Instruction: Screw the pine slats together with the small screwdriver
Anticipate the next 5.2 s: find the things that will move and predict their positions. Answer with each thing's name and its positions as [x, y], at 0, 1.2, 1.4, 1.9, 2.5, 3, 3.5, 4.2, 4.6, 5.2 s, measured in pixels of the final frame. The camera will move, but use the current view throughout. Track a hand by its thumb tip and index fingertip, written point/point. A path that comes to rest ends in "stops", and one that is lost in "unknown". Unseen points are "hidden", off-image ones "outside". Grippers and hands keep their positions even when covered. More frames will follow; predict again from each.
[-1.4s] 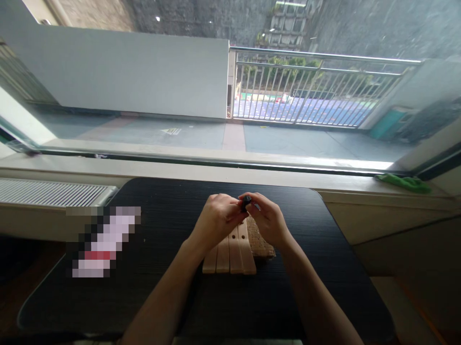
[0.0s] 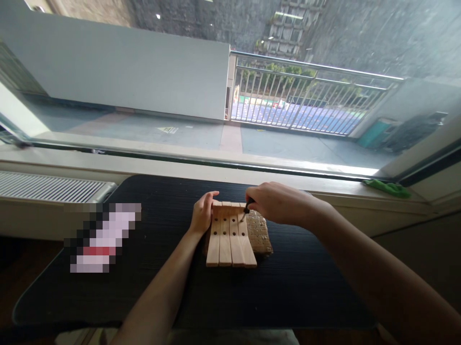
left hand: [210, 192]/[219, 196] [213, 192]/[217, 189] [213, 192]/[220, 191] [215, 192]/[224, 206] [208, 212]/[217, 218] [227, 215]/[232, 207] [226, 210]/[228, 217] [230, 210]/[237, 208] [230, 207]/[236, 196] [228, 200]/[225, 191]
right hand: [251, 206]/[252, 208] [249, 206]/[253, 213] [248, 207]/[253, 210] [244, 205]/[253, 209] [241, 204]/[252, 209] [242, 203]/[252, 207] [243, 203]/[254, 208] [244, 205]/[251, 207] stops

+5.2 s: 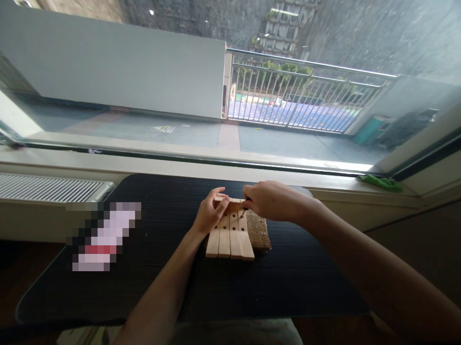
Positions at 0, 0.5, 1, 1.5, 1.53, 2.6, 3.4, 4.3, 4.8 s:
left hand: [227, 197]/[224, 188] [227, 196]/[226, 199] [230, 199]/[227, 200] [232, 202]/[227, 201] [232, 202]/[227, 201] [232, 205]/[226, 201] stops

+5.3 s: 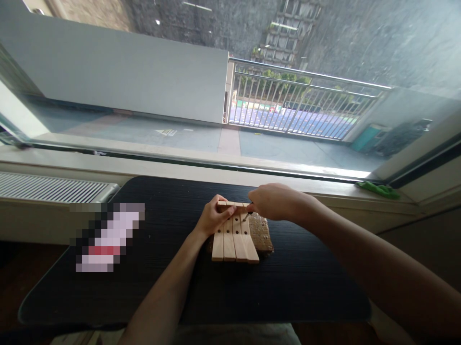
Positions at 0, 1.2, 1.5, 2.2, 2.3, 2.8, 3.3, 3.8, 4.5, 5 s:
right hand: [248, 209]/[257, 210] [259, 207]/[254, 217] [261, 208]/[255, 218] [253, 209]/[259, 213] [253, 209]/[259, 213] [244, 210]/[248, 204] [250, 207]/[244, 208] [246, 208]/[248, 209] [242, 206]/[252, 209] [240, 207]/[244, 198]

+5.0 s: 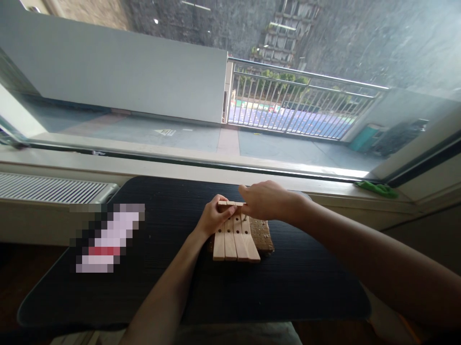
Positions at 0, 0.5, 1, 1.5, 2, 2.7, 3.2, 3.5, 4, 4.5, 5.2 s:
right hand: [240, 206]/[244, 197] [252, 205]/[249, 206] [253, 206]/[251, 206] [246, 210]/[253, 209] [245, 209]/[256, 209] [240, 209]/[242, 199] [256, 204]/[250, 207] [258, 205]/[247, 207] [254, 207]/[249, 207] [251, 208]/[254, 210] [247, 208]/[254, 211]

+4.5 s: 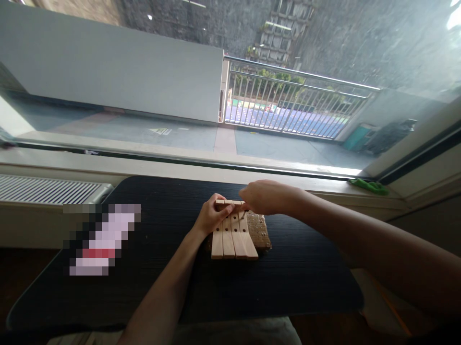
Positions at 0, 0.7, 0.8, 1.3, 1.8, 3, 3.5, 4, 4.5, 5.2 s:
right hand: [249, 206]/[252, 208] [245, 207]/[252, 209] [245, 206]/[252, 210] [249, 211]/[245, 203] [257, 206]/[252, 215] [244, 204]/[250, 209] [257, 204]/[247, 203] [256, 205]/[249, 207] [251, 208]/[244, 207] [245, 206]/[243, 205]

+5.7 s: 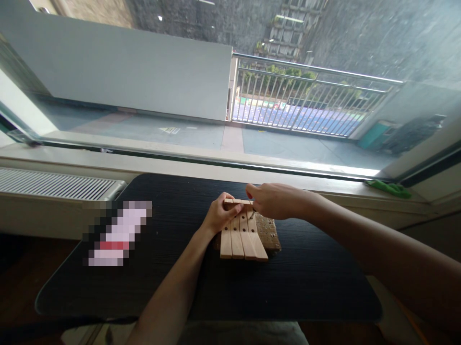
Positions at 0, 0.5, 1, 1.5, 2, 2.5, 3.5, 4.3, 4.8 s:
right hand: [252, 203]/[251, 200] [251, 204]/[251, 201] [267, 204]/[259, 211] [260, 209]/[257, 211] [255, 210]/[258, 211] [258, 207]/[262, 213] [265, 207]/[263, 206] [259, 206]/[255, 210] [255, 205]/[260, 205]

